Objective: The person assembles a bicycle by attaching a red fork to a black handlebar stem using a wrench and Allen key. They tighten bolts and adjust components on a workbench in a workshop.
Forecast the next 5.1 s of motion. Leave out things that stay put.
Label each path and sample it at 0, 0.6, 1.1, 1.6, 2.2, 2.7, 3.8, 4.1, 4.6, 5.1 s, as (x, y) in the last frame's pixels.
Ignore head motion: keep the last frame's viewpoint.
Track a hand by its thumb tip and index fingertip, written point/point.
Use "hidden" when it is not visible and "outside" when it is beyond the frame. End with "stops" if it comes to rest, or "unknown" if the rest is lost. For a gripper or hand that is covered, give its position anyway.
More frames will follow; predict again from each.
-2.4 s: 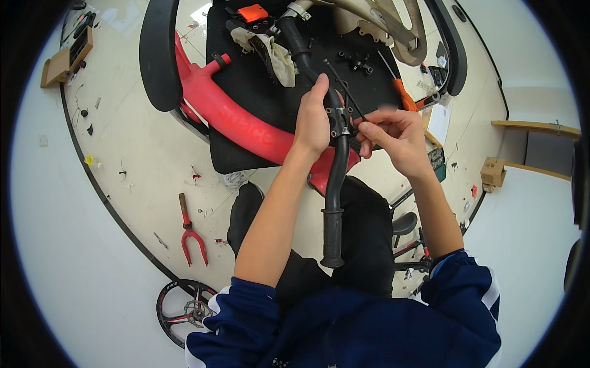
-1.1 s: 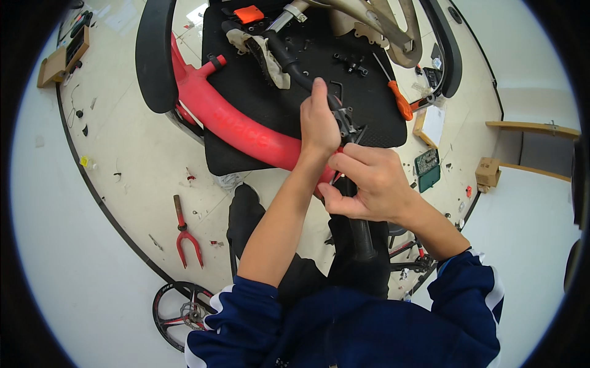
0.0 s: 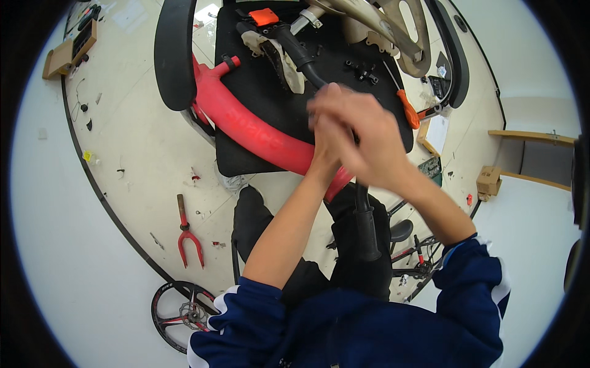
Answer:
black handlebar with stem clamp: (354, 138) (358, 138) (352, 132) (354, 133) (356, 133) (360, 136) (364, 131) (364, 134) (364, 133) (359, 134)
long black Allen key: hidden (328, 135) (333, 138) (344, 130) (335, 143) (330, 99) (359, 93) (358, 87) (369, 87) (351, 86)
left hand: (340, 93)/(351, 99) (336, 86)/(360, 113) (330, 84)/(350, 113) (335, 88)/(354, 118) (334, 86)/(354, 117) (345, 90)/(367, 119) (353, 92)/(350, 120) (354, 94)/(347, 120) (358, 95)/(351, 115) (352, 95)/(345, 119)
right hand: (334, 127)/(321, 112) (363, 140)/(356, 125) (382, 146)/(373, 124) (385, 148)/(375, 137) (381, 148)/(378, 137) (374, 120)/(371, 115) (373, 123)/(377, 124) (369, 119)/(370, 125) (375, 119)/(375, 130) (364, 121)/(368, 128)

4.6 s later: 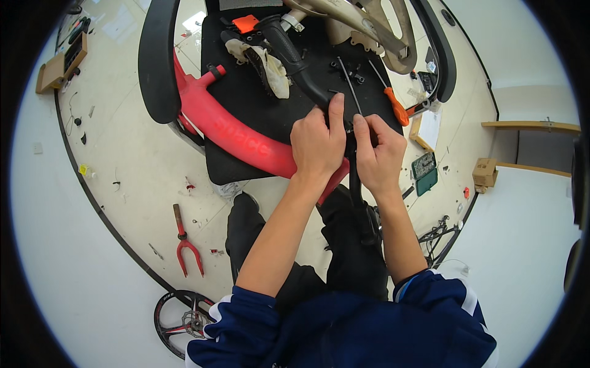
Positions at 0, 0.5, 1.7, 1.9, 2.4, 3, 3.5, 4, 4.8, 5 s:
black handlebar with stem clamp: (349, 134) (344, 135) (348, 137) (346, 136) (336, 132) (326, 128) (336, 123) stops
long black Allen key: (350, 87) (332, 88) (379, 150) (382, 129) (366, 110) (357, 104) (360, 101) (360, 104) (364, 107) (368, 112)
left hand: (340, 96)/(335, 116) (333, 97)/(329, 121) (344, 102)/(341, 115) (335, 99)/(341, 113) (326, 96)/(334, 111) (314, 96)/(322, 107) (323, 89)/(334, 98) (326, 91)/(335, 100) stops
right hand: (358, 119)/(360, 130) (348, 122)/(352, 129) (372, 135)/(370, 138) (388, 115)/(384, 114) (387, 93)/(375, 88) (369, 95)/(367, 89) (351, 106)/(355, 95) (347, 108)/(350, 96) (348, 107)/(350, 101) (349, 113)/(351, 110)

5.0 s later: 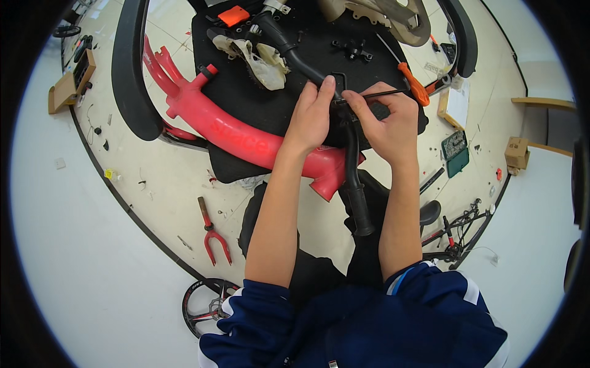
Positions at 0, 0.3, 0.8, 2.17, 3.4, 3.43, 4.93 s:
black handlebar with stem clamp: (344, 110) (344, 110) (343, 111) (327, 130) (318, 133) stops
long black Allen key: (375, 95) (387, 95) (384, 106) (335, 108) (336, 104) stops
left hand: (330, 75)/(340, 84) (330, 76)/(338, 87) (329, 75)/(338, 84) (322, 118)/(327, 104) (327, 123)/(329, 101) (326, 120)/(327, 98) (326, 114)/(322, 97)
right hand: (352, 98)/(355, 95) (362, 104)/(361, 98) (362, 121)/(361, 115) (325, 132)/(320, 118) (325, 133)/(323, 121) (325, 131)/(324, 119) (324, 125)/(323, 114)

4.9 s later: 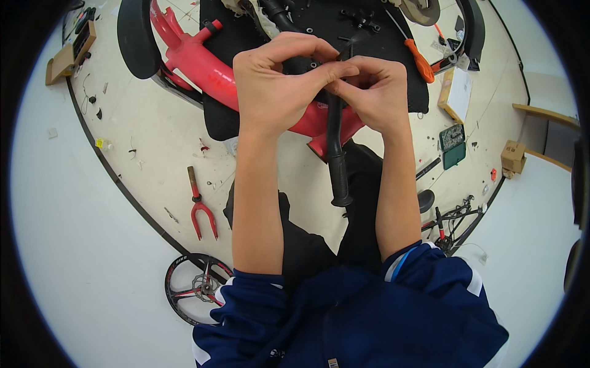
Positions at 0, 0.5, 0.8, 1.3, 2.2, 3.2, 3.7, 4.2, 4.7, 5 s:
long black Allen key: (347, 57) (342, 58) (348, 55) (307, 46) (293, 38) (314, 29) (320, 28) (328, 29) (316, 28) (290, 26)
left hand: (333, 65)/(331, 48) (338, 68)/(332, 52) (353, 67)/(345, 47) (313, 54)/(308, 39) (307, 46)/(298, 34) (316, 41)/(314, 23) (317, 37)/(323, 16) (320, 40)/(324, 18) (316, 40)/(311, 30) (300, 33)/(295, 27)
right hand: (329, 81)/(327, 71) (328, 80)/(329, 70) (330, 81)/(332, 67) (326, 92)/(326, 78) (327, 62)/(329, 45) (311, 63)/(309, 48) (314, 63)/(310, 52) stops

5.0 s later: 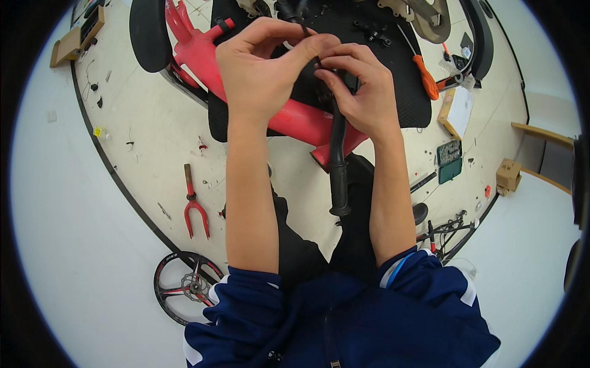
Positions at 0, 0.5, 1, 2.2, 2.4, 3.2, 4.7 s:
long black Allen key: (306, 33) (309, 34) (325, 39) (359, 36) (357, 30) (358, 36) (343, 38)
small black bolt: (318, 65) (370, 83) hidden hidden hidden hidden hidden
left hand: (316, 41)/(311, 35) (333, 43)/(326, 39) (335, 51)/(333, 42) (355, 44)/(353, 30) (361, 44)/(362, 29) (355, 46)/(356, 26) (352, 40)/(342, 33)
right hand: (324, 73)/(325, 62) (375, 86)/(381, 84) (342, 69)/(343, 57) (343, 64)/(347, 50) (341, 63)/(341, 51) (347, 60)/(347, 48) (349, 71)/(346, 62)

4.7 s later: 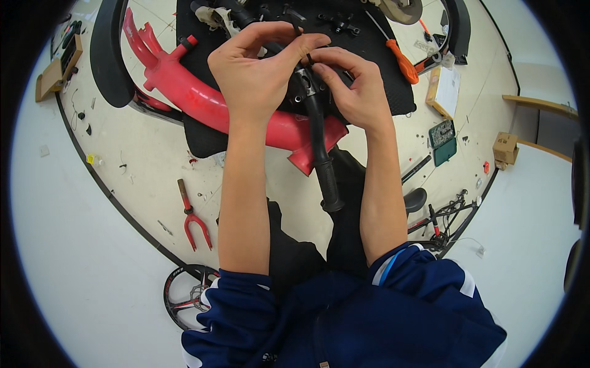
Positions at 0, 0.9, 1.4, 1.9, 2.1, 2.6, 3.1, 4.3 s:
long black Allen key: (301, 37) (246, 29) (313, 40) (329, 57) (328, 56) (349, 55) (350, 44) (351, 52)
small black bolt: (311, 63) (349, 74) (349, 74) hidden hidden hidden hidden hidden
left hand: (311, 37)/(299, 31) (261, 22)/(251, 22) (327, 53)/(314, 42) (335, 60)/(327, 46) (342, 65)/(342, 45) (342, 63)/(344, 51) (346, 58)/(349, 45) (343, 63)/(346, 49)
right hand: (316, 69)/(313, 59) (347, 53)/(340, 49) (356, 65)/(356, 58) (325, 81)/(325, 67) (328, 83)/(326, 70) stops

